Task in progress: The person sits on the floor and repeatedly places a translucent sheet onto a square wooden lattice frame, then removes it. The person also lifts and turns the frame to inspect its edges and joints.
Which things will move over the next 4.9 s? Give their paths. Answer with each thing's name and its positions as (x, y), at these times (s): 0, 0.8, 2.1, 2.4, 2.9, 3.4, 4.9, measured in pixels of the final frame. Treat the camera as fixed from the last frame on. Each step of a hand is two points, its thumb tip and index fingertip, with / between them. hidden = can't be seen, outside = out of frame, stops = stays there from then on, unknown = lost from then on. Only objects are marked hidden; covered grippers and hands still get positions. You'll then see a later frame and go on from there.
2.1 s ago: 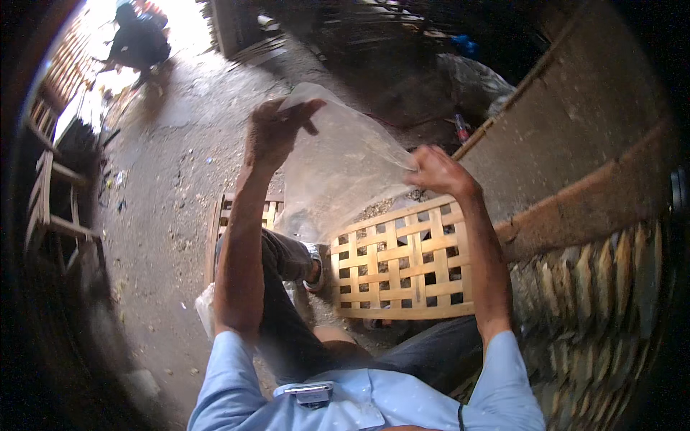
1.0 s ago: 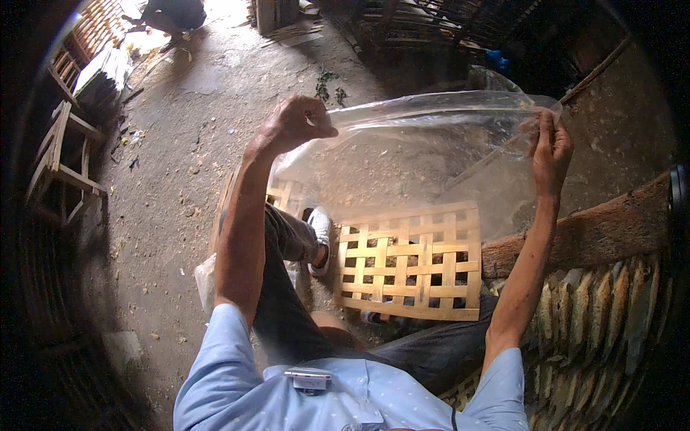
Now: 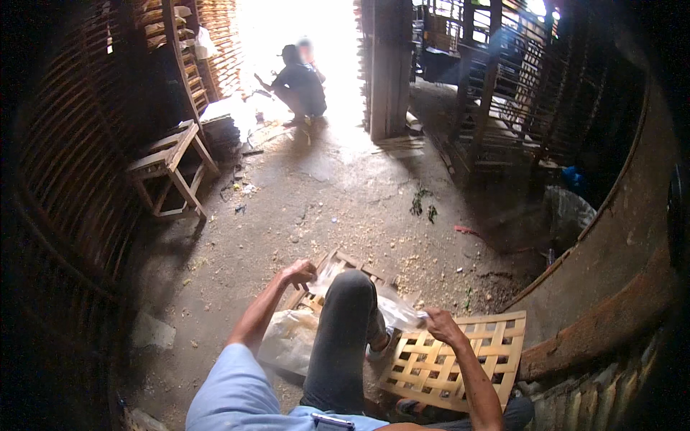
clear plastic sheet: (390, 305) (375, 282) (408, 284) (436, 264) (453, 199) (413, 234) (405, 327)
left hand: (316, 280)/(316, 279) (321, 247)/(322, 246) (419, 261)/(417, 230) (384, 258)/(386, 241) (333, 168)/(336, 159) (323, 193)/(321, 187) (443, 242)/(447, 234)
right hand: (424, 313)/(423, 308) (450, 295)/(447, 298) (426, 258)/(448, 229) (487, 223)/(481, 224) (523, 249)/(524, 245) (481, 249)/(477, 251) (458, 393)/(466, 390)

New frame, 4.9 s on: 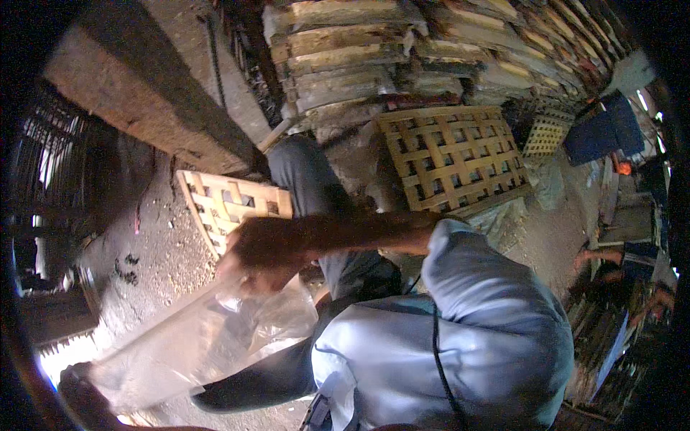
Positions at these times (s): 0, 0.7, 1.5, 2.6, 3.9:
clear plastic sheet: (205, 339) (365, 82) (439, 147) (425, 172) (425, 172)
woven bamboo lattice tray: (232, 207) (232, 207) (232, 207) (232, 207) (192, 223)
left hand: (122, 314)/(115, 306) (244, 48)/(242, 34) (403, 221)/(401, 208) (351, 261)/(349, 240) (197, 308)/(208, 299)
right hand: (252, 285)/(247, 272) (520, 33)/(525, 30) (524, 169)/(528, 163) (443, 100)/(446, 93) (258, 64)/(257, 68)

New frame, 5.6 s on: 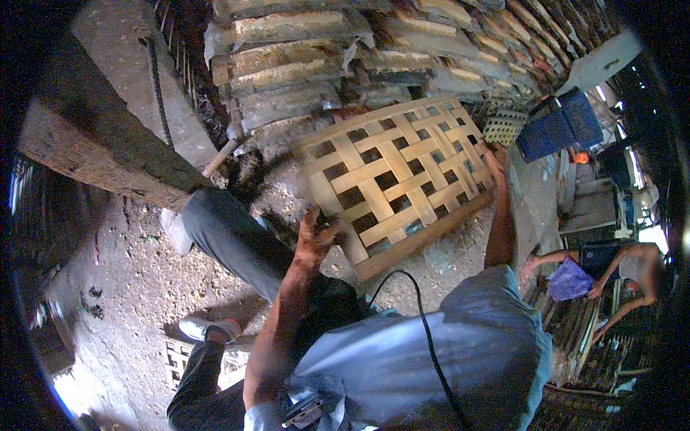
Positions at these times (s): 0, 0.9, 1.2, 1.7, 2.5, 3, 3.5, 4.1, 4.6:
woven bamboo lattice tray: (397, 178) (473, 195) (421, 178) (400, 161) (417, 168) (388, 161) stops
yellowish stained translucent sheet: (254, 430) (254, 430) (254, 430) (254, 430) (254, 430) (254, 430) (254, 430) (264, 392) (187, 430)
left hand: (343, 223)/(341, 212) (364, 244)/(383, 225) (364, 223)/(353, 206) (343, 221)/(340, 202) (369, 241)/(373, 227) (221, 262)/(181, 231) (164, 419)/(157, 403) (262, 353)/(265, 368) (198, 428)/(199, 423)
right hand: (487, 151)/(493, 138) (511, 109)/(521, 104) (510, 142)/(522, 137) (461, 134)/(475, 126) (459, 145)/(468, 135) (193, 250)/(186, 238) (150, 283)/(147, 271) (182, 265)/(180, 251) (166, 284)/(158, 276)

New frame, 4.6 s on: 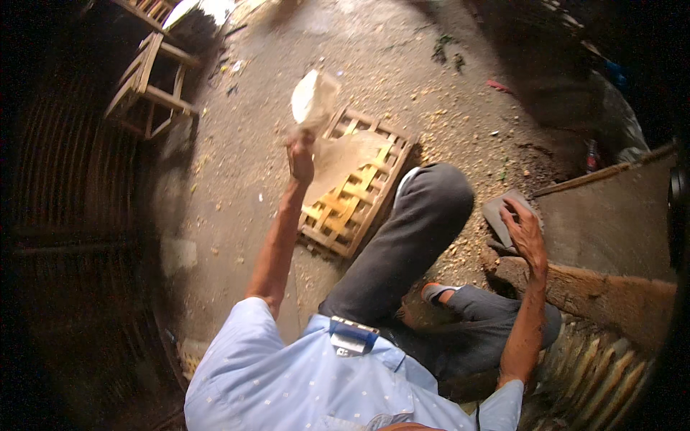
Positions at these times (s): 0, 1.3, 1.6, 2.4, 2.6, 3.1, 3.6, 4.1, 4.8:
yellowish stained translucent sheet: (323, 135) (554, 212) (546, 200) (530, 174) (539, 191) (549, 204) (559, 195) (573, 183) (563, 192)
left hand: (308, 134)/(312, 135) (524, 141)/(521, 137) (492, 142)/(484, 135) (492, 112)/(488, 107) (511, 144)/(514, 124) (515, 152)/(515, 138) (498, 161)/(485, 151) (503, 145)/(494, 128) (487, 137)/(485, 131)
right hand: (503, 213)/(507, 198) (571, 192)/(569, 193) (597, 195)/(592, 192) (526, 179)/(531, 167) (520, 171)/(519, 164) (566, 179)/(552, 177) (583, 185)/(569, 187) (595, 189)/(579, 190) (602, 196)/(588, 191)

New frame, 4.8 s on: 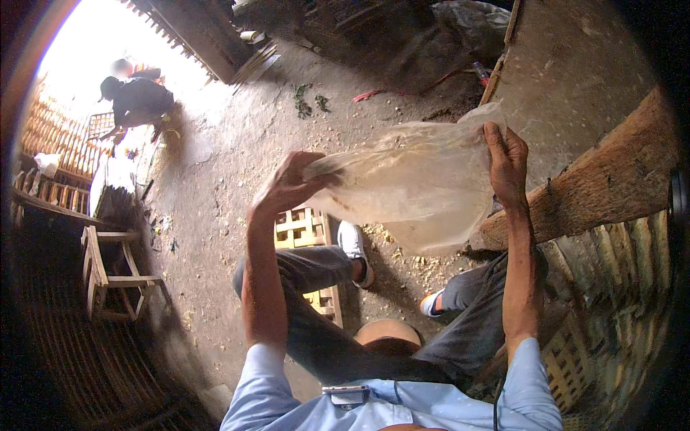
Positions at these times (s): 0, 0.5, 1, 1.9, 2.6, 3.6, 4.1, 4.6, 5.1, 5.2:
yellowish stained translucent sheet: (415, 185) (403, 170) (397, 208) (438, 189) (425, 204) (391, 205) (371, 196) (379, 195) (339, 196) (338, 197)
left hand: (340, 181)/(339, 175) (315, 149)/(318, 140) (404, 185)/(402, 179) (369, 212)/(358, 205) (391, 169)/(393, 178) (357, 183)/(362, 175) (306, 173)/(304, 167) (344, 153)/(343, 146) (301, 145)/(303, 139) (311, 148)/(314, 142)
right hand: (486, 126)/(471, 135) (491, 127)/(496, 115) (415, 174)/(417, 172) (496, 126)/(485, 136) (438, 158)/(435, 159) (449, 151)/(468, 109) (433, 177)/(437, 177) (423, 214)/(423, 197) (418, 211)/(420, 187) (404, 209)/(404, 182)

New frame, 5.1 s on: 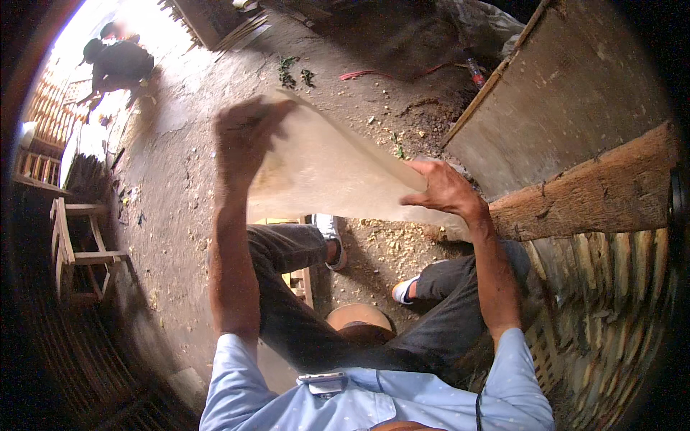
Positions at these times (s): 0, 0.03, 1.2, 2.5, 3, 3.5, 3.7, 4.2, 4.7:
yellowish stained translucent sheet: (329, 172) (328, 173) (389, 168) (407, 151) (396, 155) (348, 169) (347, 180) (373, 163) (335, 153)
left hand: (298, 112)/(300, 106) (309, 117)/(311, 111) (339, 161)/(336, 155) (371, 174)/(359, 165) (342, 174)/(331, 143) (329, 114)/(330, 113) (344, 132)/(352, 127) (377, 159)/(368, 95) (282, 111)/(288, 104)
right hand: (408, 196)/(411, 172) (395, 193)/(397, 165) (464, 120)/(447, 131) (442, 128)/(433, 145) (468, 121)/(456, 135) (424, 176)/(431, 158) (397, 166)/(403, 155) (401, 148)/(398, 143) (399, 182)/(402, 164)

